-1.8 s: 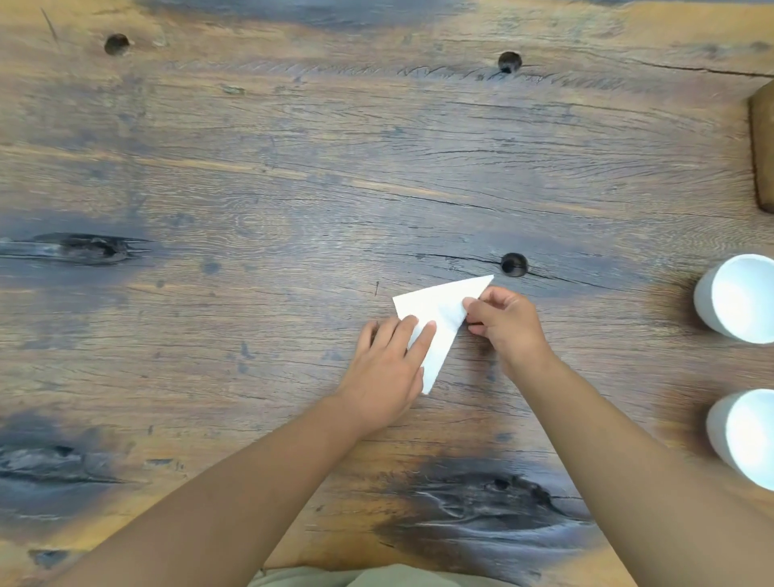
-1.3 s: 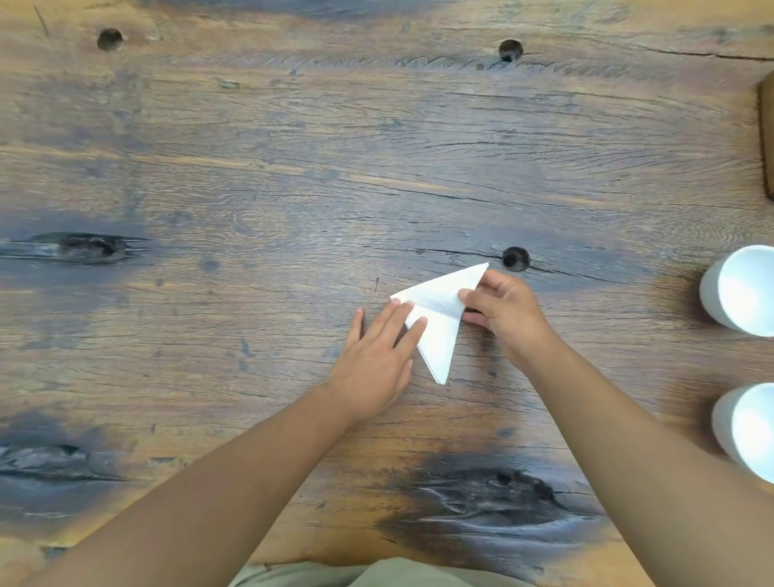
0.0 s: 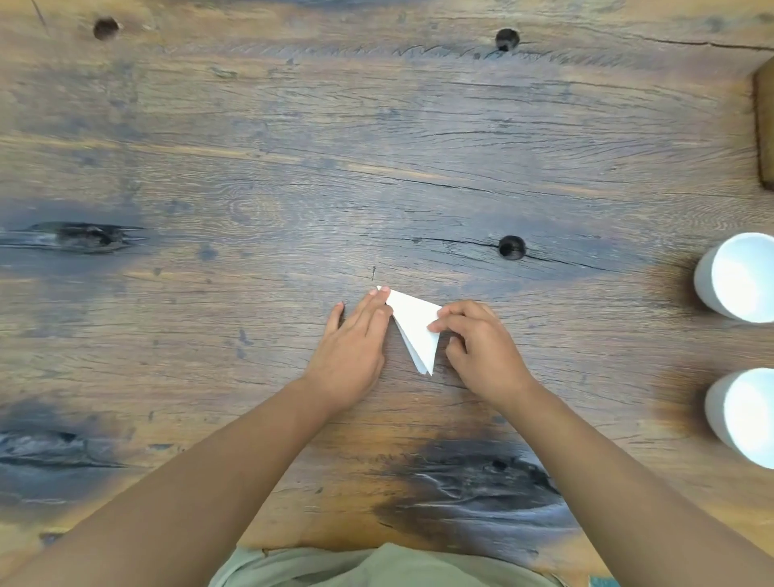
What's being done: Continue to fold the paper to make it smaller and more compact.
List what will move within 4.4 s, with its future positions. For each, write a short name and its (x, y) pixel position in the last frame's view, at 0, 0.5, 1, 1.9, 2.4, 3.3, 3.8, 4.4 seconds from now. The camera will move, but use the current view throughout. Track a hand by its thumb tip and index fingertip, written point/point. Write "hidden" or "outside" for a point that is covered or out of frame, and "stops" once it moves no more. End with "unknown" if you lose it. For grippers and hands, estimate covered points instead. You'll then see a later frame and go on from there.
white folded paper: (417, 323) (417, 320) (418, 321) (428, 306) (416, 312) (426, 304) (419, 311) (409, 301)
left hand: (367, 346)/(389, 305) (370, 349)/(392, 303) (363, 347)/(390, 300) (381, 351)/(390, 303) (377, 351)/(392, 305) (386, 355)/(392, 306) (386, 363)/(394, 308) (400, 370)/(395, 317)
right hand: (457, 341)/(432, 329) (440, 374)/(418, 347) (435, 399)/(415, 347) (405, 341)/(384, 294) (448, 348)/(429, 292) (409, 353)/(389, 300) (444, 341)/(435, 287) (431, 361)/(424, 307)

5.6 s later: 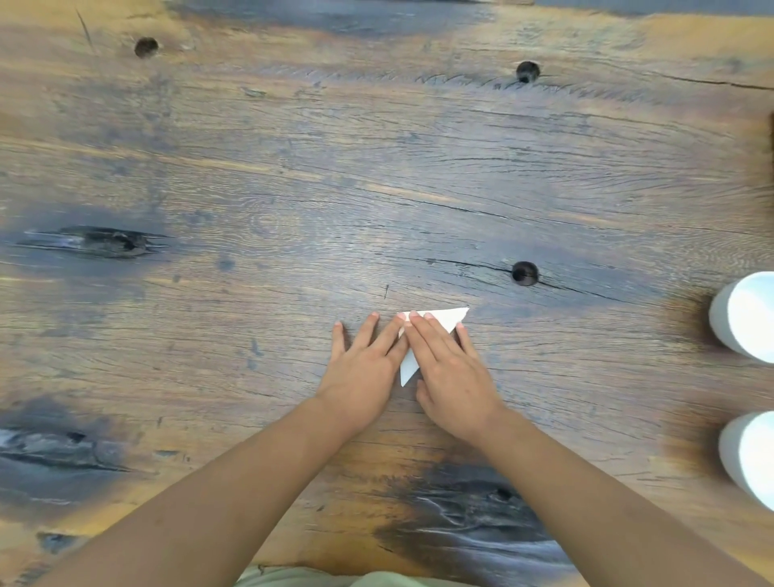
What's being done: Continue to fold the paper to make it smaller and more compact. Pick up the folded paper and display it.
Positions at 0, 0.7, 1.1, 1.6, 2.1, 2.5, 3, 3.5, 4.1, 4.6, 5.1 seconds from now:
white folded paper: (435, 322) (424, 332) (436, 320) (425, 332) (421, 329) (424, 330) (424, 330) (424, 333) (424, 356) (425, 374) (414, 370)
left hand: (384, 368)/(407, 320) (385, 369)/(408, 324) (390, 371)/(406, 324) (383, 372)/(407, 325) (398, 405)/(414, 356) (396, 426)/(400, 373) (393, 427)/(398, 375) (389, 420)/(400, 373) (403, 370)/(397, 349) (417, 370)/(410, 364) (403, 364)/(402, 359)
right hand: (423, 379)/(411, 320) (455, 358)/(464, 311) (394, 370)/(404, 317) (453, 365)/(459, 316) (447, 369)/(458, 318) (437, 396)/(428, 343) (429, 412)/(427, 358) (467, 352)/(468, 312) (435, 354)/(452, 329) (440, 372)/(450, 366) (425, 369)/(433, 377)

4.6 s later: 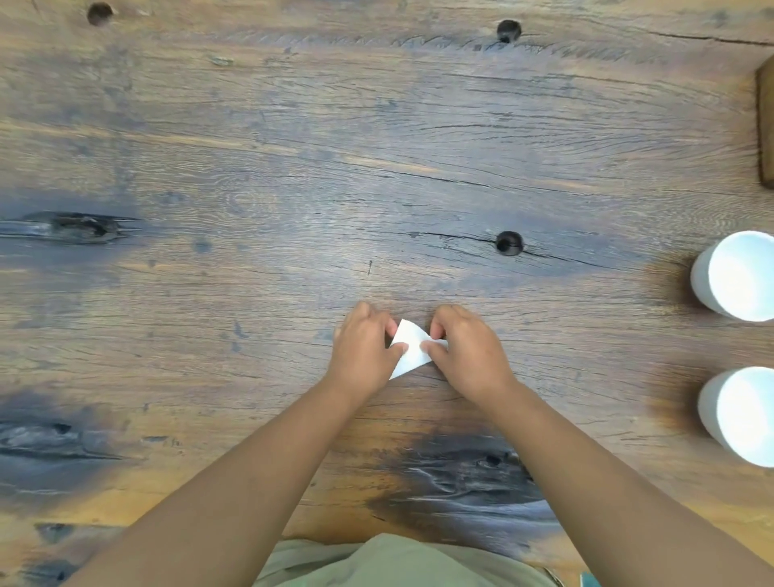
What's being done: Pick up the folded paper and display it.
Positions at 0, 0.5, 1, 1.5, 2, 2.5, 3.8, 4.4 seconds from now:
white folded paper: (411, 349) (398, 343) (427, 274) hidden hidden hidden (701, 285) (623, 328)
left hand: (404, 345)/(396, 339) (387, 338)/(386, 333) (354, 278)/(372, 296) unknown
right hand: (427, 346)/(436, 339) (409, 342)/(417, 350) (474, 263)/(492, 286) unknown

